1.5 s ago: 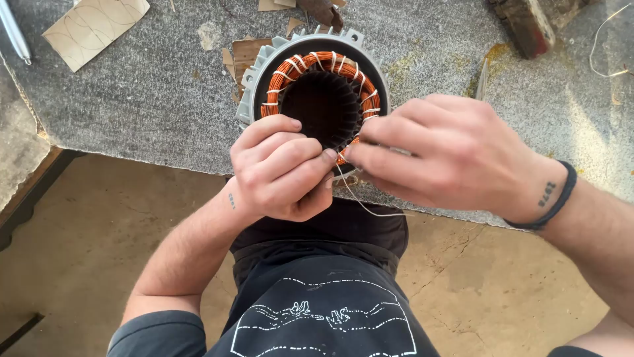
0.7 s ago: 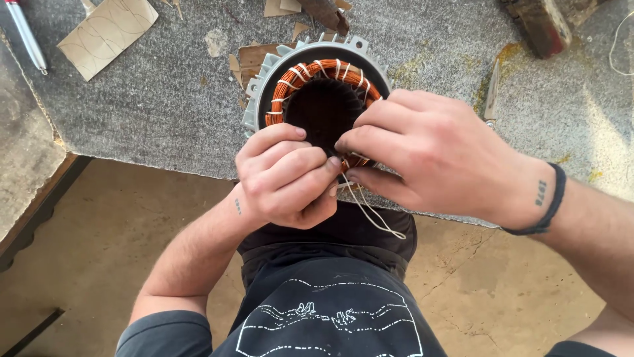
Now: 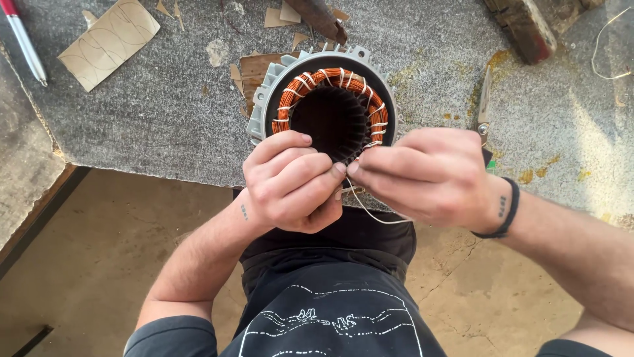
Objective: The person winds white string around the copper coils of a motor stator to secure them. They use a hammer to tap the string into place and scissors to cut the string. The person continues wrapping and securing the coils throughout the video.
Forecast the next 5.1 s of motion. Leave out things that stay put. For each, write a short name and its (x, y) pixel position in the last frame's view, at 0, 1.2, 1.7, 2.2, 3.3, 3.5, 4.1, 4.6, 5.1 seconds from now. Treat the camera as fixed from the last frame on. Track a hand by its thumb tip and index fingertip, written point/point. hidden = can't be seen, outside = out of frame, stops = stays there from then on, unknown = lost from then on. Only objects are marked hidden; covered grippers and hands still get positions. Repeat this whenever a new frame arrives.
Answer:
motor stator with copper coils: (327, 119) (330, 122) (331, 122) (334, 124) (344, 118) (351, 119) (352, 123) (345, 116) (338, 120)
white string: (365, 204) (365, 185) (383, 178) hidden (415, 188) (412, 195) (406, 217) (409, 194) (425, 166)
left hand: (336, 179)/(341, 167) (334, 178)/(341, 173) (337, 181)/(345, 172) (355, 185)/(344, 180) (376, 188)/(374, 171) (371, 201)/(368, 191) (372, 220)/(344, 208) (369, 194)/(354, 194) (375, 174)/(368, 173)
right hand: (363, 175)/(361, 169) (395, 213)/(388, 199) (366, 200)/(374, 191) (319, 138)/(333, 172) (479, 242)/(403, 209) (454, 265)/(396, 222) (425, 255)/(411, 210) (374, 184)/(377, 167) (367, 187)/(379, 171)

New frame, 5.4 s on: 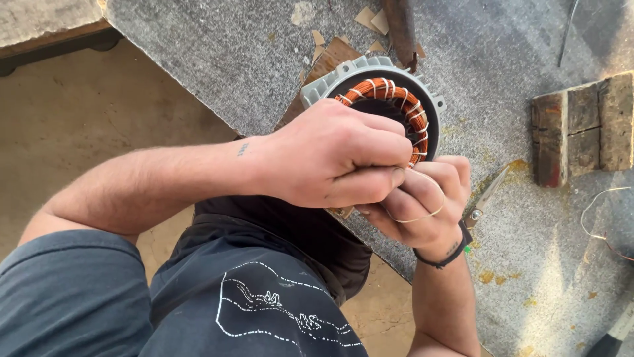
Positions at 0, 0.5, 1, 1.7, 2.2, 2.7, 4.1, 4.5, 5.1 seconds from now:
motor stator with copper coils: (376, 124) (375, 118) (376, 116) (365, 121) stops
white string: (421, 216) (410, 225) (397, 198) (393, 210) (386, 214) (392, 181) (383, 195) stops
left hand: (390, 175)/(377, 174) (385, 214)/(372, 203) (364, 190)/(362, 191) (361, 202)/(359, 200) (360, 204)/(355, 201) (357, 202)/(354, 200) (359, 197)/(353, 197) (359, 200)/(353, 199) (359, 198)/(359, 197)
right hand: (356, 192)/(381, 183) (374, 195)/(388, 191) (402, 199)/(408, 186) (379, 194)/(375, 173) (379, 191)/(382, 180) (422, 186)/(433, 183) (363, 193)/(376, 173) (365, 191)/(387, 159) (362, 191)/(378, 169)

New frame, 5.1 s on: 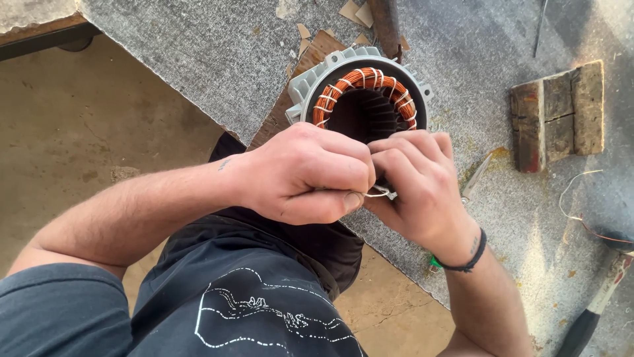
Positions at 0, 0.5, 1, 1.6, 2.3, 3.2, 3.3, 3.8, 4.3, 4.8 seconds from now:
motor stator with copper coils: (362, 115) (349, 107) (349, 107) (378, 131) (376, 116) (377, 105) (379, 108) (382, 120) (391, 133) (386, 140)
white string: (380, 192) (422, 187) (432, 193) (419, 208) (413, 222) (376, 219) (376, 221) (390, 256) (406, 205) (405, 213)
left hand: (354, 198)/(354, 197) (396, 196)/(384, 179) (404, 204)/(443, 188) (372, 202)/(380, 171) (374, 193)/(380, 171) (355, 187)/(371, 164) (354, 189)/(371, 166) (356, 196)/(369, 173) (363, 198)/(378, 177) (363, 203)/(376, 182)
right hand: (355, 188)/(371, 166) (437, 233)/(436, 181) (457, 205)/(445, 225) (487, 243)/(453, 242) (494, 288)/(487, 249) (380, 197)/(403, 181) (384, 190)/(402, 183) (381, 191)/(405, 193) (402, 223)/(424, 182) (416, 235)/(415, 214)

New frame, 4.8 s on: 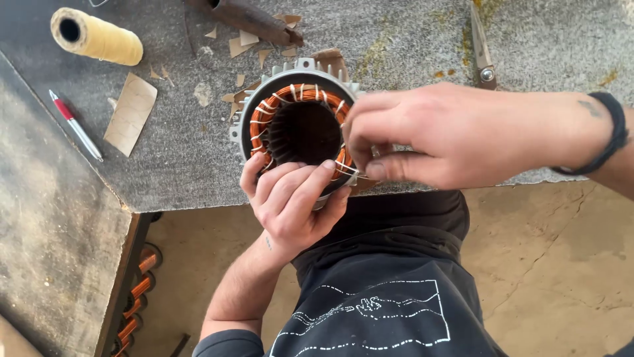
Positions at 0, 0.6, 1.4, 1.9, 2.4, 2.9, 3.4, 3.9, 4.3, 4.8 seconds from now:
motor stator with copper coils: (299, 133) (304, 131) (302, 128) (288, 126) (263, 134) (240, 127) (254, 147) (295, 141) (300, 145) (296, 143)
white string: (352, 172) (369, 174) (289, 143) (334, 144) (321, 115) (328, 108) (328, 90) (296, 112) (280, 133) (275, 125)
dark flat rectangular block: (451, 103) (451, 103) (451, 103) (451, 103) (451, 103) (451, 103) (451, 103) (451, 103) (442, 109) (435, 121)
brown cardboard sheet: (329, 63) (329, 63) (329, 63) (329, 63) (329, 63) (329, 63) (329, 63) (277, 67) (237, 144) (237, 144)
left hand: (343, 181)/(329, 162) (348, 180)/(333, 162) (344, 178)/(335, 168) (342, 175)/(332, 167) (308, 146)/(298, 130) (314, 137)/(305, 125) (309, 130)/(289, 133) (288, 144)/(261, 153) (288, 154)/(287, 168) (283, 140)/(289, 166)
right hand: (372, 181)/(367, 161) (395, 197)/(395, 183) (286, 160)/(325, 175) (390, 159)/(359, 178) (290, 123)/(328, 156) (346, 105)/(358, 141) (341, 138)/(370, 93) (297, 221)/(304, 191) (443, 120)/(449, 88) (449, 95)/(438, 94)

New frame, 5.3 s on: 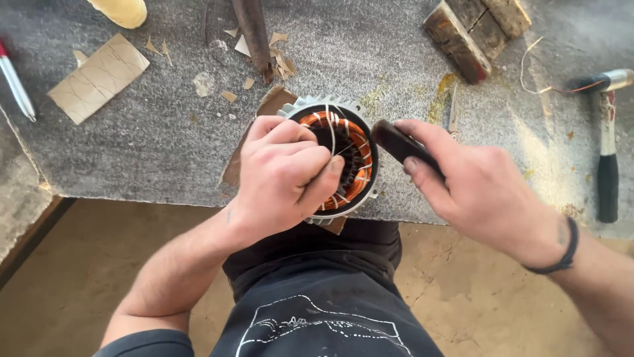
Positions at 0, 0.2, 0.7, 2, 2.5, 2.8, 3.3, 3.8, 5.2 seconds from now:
motor stator with copper coils: (323, 161) (309, 159) (297, 158) (331, 174) (280, 170) (288, 167) (303, 160) (279, 166) (262, 166)
white string: (332, 137) (325, 138) (314, 139) (321, 172) (276, 173) (287, 162) (309, 138) (298, 138) (280, 142)
dark flat rectangular block: (404, 147) (384, 142) hidden hidden (414, 108) stops
soft-faced hammer with black grip: (607, 134) (607, 134) (607, 134) (607, 134) (607, 134) (612, 110) outside (414, 137) (401, 167)
left hand: (341, 160)/(318, 176) (331, 165)/(312, 177) (323, 169)/(301, 183) (320, 181)/(312, 184) (256, 181)/(256, 189) unknown
right hand: (411, 162)/(406, 120) (383, 153)/(372, 121) (349, 159)/(350, 116) (358, 140)/(375, 149) (471, 123)/(481, 96) (599, 126)/(618, 116) outside (440, 162)/(458, 97) (439, 181)/(454, 117)

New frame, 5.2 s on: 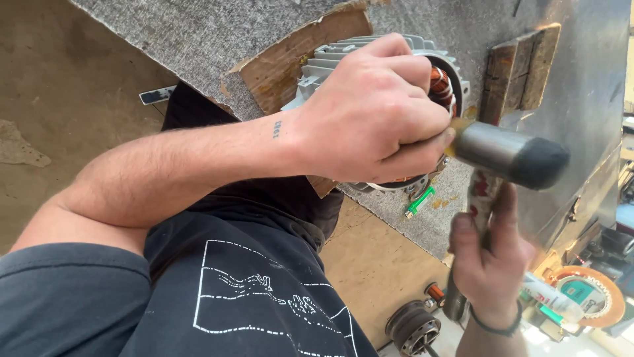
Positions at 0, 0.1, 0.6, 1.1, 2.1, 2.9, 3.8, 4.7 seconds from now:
motor stator with copper coils: (391, 111) (392, 110) (417, 127) (419, 121) (450, 158) (461, 160) (440, 109) (420, 111)
white string: (452, 107) (453, 107) (458, 107) (454, 99) (460, 138) (477, 130) (434, 96) (410, 119)
dark flat rectangular block: (460, 135) (460, 135) (460, 135) (460, 135) (460, 135) (460, 135) (473, 132) (452, 129)
soft-faced hammer with black grip: (483, 198) (493, 206) (445, 204) (454, 197) (435, 175) (442, 180) (424, 154) (424, 154)
left hand: (440, 145)/(398, 143) (436, 142)/(400, 143) (443, 115)/(433, 116) (432, 110)/(405, 120) (434, 152)/(413, 154) (476, 143)/(442, 141) (427, 109)/(408, 109) (425, 150)/(393, 147)
right hand: (481, 221)/(541, 184) (466, 220)/(513, 181) (458, 226)/(459, 186) (455, 222)/(462, 178) (422, 171)/(450, 150) (431, 183)/(454, 164) (455, 141)/(460, 142) (445, 204)/(459, 140)

